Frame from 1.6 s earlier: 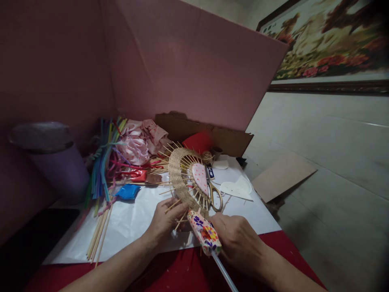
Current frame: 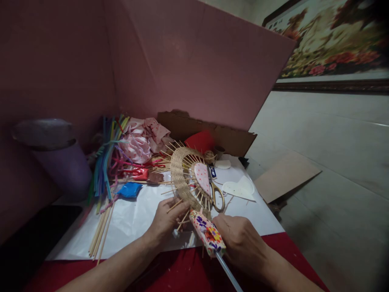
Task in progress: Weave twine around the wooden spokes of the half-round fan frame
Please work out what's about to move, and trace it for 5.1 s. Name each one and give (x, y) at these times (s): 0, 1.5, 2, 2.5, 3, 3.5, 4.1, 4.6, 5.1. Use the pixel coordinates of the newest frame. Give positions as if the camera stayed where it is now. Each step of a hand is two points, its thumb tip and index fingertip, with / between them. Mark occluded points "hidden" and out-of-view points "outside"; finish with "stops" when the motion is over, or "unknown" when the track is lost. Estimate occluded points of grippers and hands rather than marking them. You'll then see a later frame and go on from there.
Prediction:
floral-patterned hot glue gun: (207, 232) (213, 223) (211, 204) (210, 205) stops
right hand: (215, 234)/(217, 237) (216, 228)/(218, 234) (214, 221)/(224, 224) (213, 222)/(226, 224) (213, 222)/(222, 227) (212, 222)/(219, 230) (211, 222)/(208, 229) (211, 221)/(206, 227) (210, 222)/(211, 231)

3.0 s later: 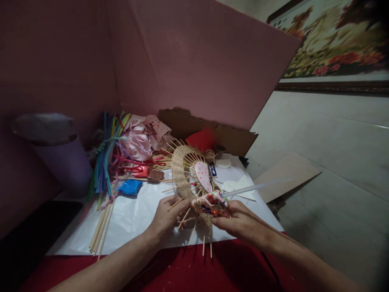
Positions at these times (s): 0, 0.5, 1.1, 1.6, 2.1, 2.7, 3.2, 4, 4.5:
floral-patterned hot glue gun: (212, 204) (213, 204) (213, 205) (212, 206) (213, 206) (219, 205) (257, 187) (252, 202) (252, 202)
right hand: (214, 221)/(223, 225) (213, 220)/(220, 229) (212, 220)/(209, 227) (212, 219)/(207, 225) (211, 221)/(212, 229) (216, 219)/(222, 230) (253, 193)/(255, 196) (215, 215)/(209, 214) (198, 209)/(197, 213)

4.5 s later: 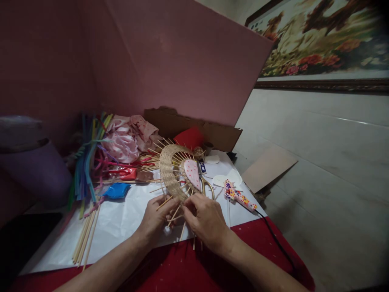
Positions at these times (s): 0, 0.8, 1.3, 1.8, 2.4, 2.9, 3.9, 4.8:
right hand: (187, 206)/(187, 210) (186, 209)/(187, 212) (185, 210)/(185, 213) (185, 212)/(183, 213) (188, 209)/(184, 211) (187, 210)/(183, 212) (187, 211)/(181, 210) (187, 214)/(178, 206)

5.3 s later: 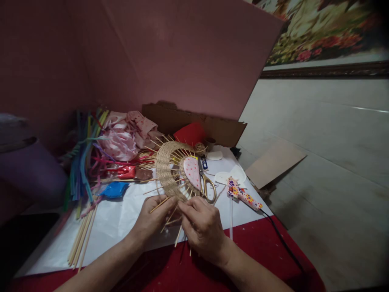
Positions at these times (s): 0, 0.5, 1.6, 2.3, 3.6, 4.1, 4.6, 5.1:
left hand: (179, 199)/(178, 210) (179, 199)/(179, 208) (180, 200)/(178, 209) (180, 199)/(179, 209) (179, 199)/(180, 208) (178, 194)/(179, 202) (178, 209)/(183, 203) (177, 211)/(181, 204)
right hand: (186, 216)/(177, 207) (183, 220)/(177, 205) (181, 222)/(175, 208) (186, 220)/(177, 207) (187, 216)/(177, 204) (200, 207)/(189, 197) (195, 204)/(191, 204) (196, 197)/(199, 198)

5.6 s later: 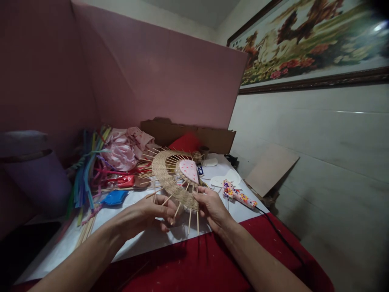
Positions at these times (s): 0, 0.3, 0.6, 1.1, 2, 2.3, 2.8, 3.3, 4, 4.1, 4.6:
left hand: (175, 213)/(178, 212) (178, 225)/(181, 216) (182, 207)/(179, 211) (181, 202)/(182, 214) (182, 206)/(179, 215) stops
right hand: (192, 192)/(192, 190) (193, 191)/(194, 188) (195, 189)/(196, 187) (194, 193)/(196, 189) (186, 207)/(187, 213) stops

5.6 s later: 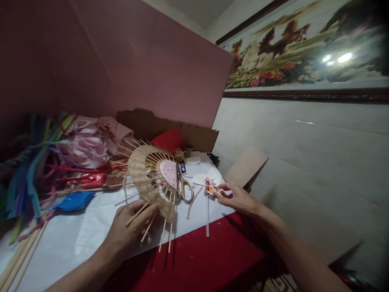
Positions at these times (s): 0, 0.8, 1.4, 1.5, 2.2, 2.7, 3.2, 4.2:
floral-patterned hot glue gun: (216, 191) (215, 188) (221, 180) (224, 178) (185, 210) (182, 207) stops
right hand: (219, 196)/(218, 188) (220, 195)/(221, 189) (224, 183)/(221, 183) (226, 182)/(219, 187) (182, 229)/(179, 230) (181, 225)/(184, 231) (181, 224)/(184, 231) (180, 224)/(188, 234)

